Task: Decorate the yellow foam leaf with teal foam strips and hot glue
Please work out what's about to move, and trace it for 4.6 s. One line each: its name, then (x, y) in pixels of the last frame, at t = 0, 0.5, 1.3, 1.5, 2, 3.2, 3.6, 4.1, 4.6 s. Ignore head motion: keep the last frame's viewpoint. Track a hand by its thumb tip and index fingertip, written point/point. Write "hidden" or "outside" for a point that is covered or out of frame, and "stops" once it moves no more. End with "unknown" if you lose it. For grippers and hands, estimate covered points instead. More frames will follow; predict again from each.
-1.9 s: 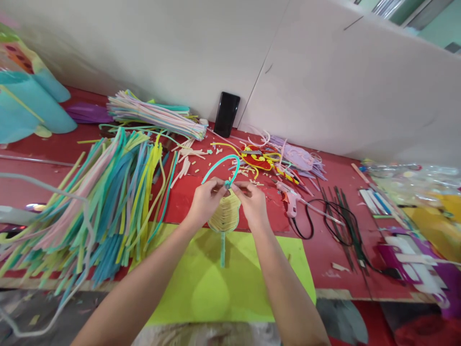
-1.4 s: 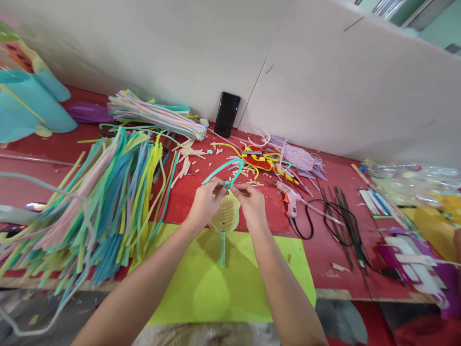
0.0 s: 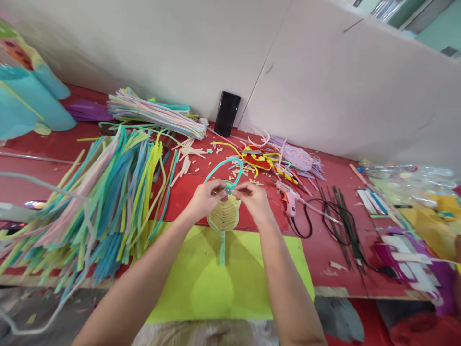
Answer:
left hand: (227, 193)/(227, 194) (228, 193)/(227, 195) (226, 194)/(228, 196) (225, 194)/(230, 195) (228, 191)/(229, 193) (232, 189)/(234, 191) (232, 187)/(234, 192) (233, 189)/(234, 187) (232, 192)/(235, 185)
right hand: (233, 190)/(234, 191) (234, 191)/(234, 191) (235, 192)/(234, 192) (235, 193)/(235, 192) (239, 189)/(235, 189) stops

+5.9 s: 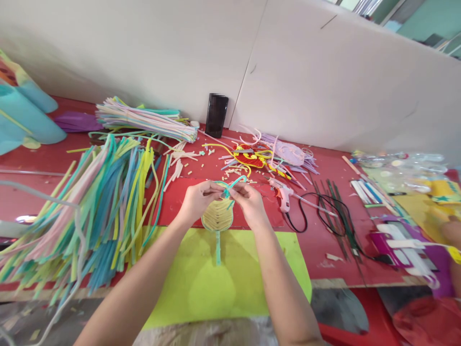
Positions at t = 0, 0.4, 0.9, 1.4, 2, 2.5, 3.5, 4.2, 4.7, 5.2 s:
teal fuzzy strip: (227, 191) (229, 195) (230, 192) (226, 196) (223, 203) (224, 204) (222, 201) (223, 201) (225, 203) (224, 207)
left hand: (223, 194)/(223, 191) (225, 198)/(232, 194) (217, 187)/(212, 184) (216, 190)/(212, 184) (211, 194)/(212, 192) (216, 201)/(221, 200) (212, 205)/(219, 195) (220, 203)/(222, 199) (222, 201)/(221, 201) (222, 199)/(220, 202)
right hand: (231, 191)/(232, 188) (234, 194)/(235, 188) (244, 201)/(240, 191) (236, 200)/(235, 200) (235, 200)/(232, 201) (227, 201)/(227, 202) (226, 195)/(227, 198) (226, 196)/(227, 199) (231, 205)/(229, 203) (230, 208)/(227, 207)

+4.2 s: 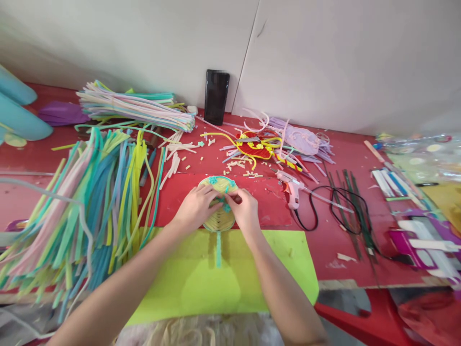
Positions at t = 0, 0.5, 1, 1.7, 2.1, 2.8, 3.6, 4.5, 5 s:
left hand: (221, 202)/(222, 198) (222, 200)/(222, 200) (222, 198)/(221, 201) (223, 196)/(221, 199) (226, 197)/(229, 191) (220, 201)/(228, 194) stops
right hand: (227, 195)/(228, 198) (232, 205)/(230, 203) (231, 209)/(228, 207) (231, 210)/(229, 208) (231, 209)/(229, 208) (239, 223)/(232, 211) (232, 226)/(227, 211) stops

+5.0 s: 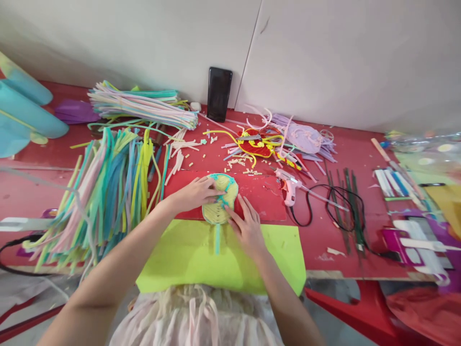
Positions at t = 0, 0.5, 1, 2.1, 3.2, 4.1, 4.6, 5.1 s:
left hand: (216, 199)/(226, 194) (216, 201)/(224, 194) (214, 200)/(223, 193) (212, 198)/(207, 182) (218, 198)/(216, 199) (220, 198)/(227, 192) stops
right hand: (232, 221)/(226, 207) (237, 223)/(232, 207) (227, 229)/(221, 213) (231, 226)/(227, 219) stops

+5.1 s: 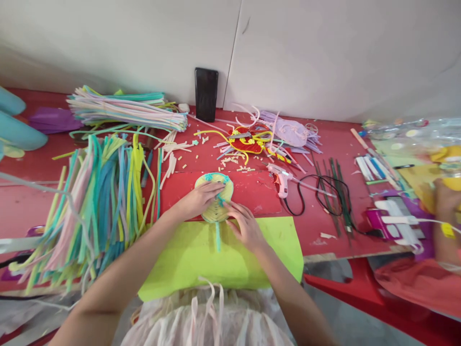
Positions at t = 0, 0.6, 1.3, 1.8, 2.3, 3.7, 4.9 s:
right hand: (230, 223)/(225, 216) (231, 221)/(227, 216) (230, 216)/(226, 210) (224, 208)/(223, 211) (223, 206)/(225, 208) (219, 206)/(224, 207) (220, 208)/(224, 210)

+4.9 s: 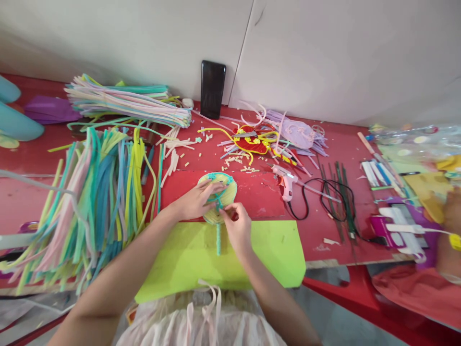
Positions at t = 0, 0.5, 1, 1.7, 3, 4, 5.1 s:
left hand: (217, 203)/(226, 188) (216, 198)/(227, 189) (214, 198)/(226, 188) (214, 196)/(226, 188) (209, 219)/(215, 203) (214, 195)/(216, 190) (216, 191)/(216, 194)
right hand: (223, 210)/(226, 211) (229, 207)/(228, 207) (231, 210)/(227, 207) (225, 217)/(225, 209) (227, 216)/(226, 209) (226, 217)/(226, 209) (236, 203)/(235, 201)

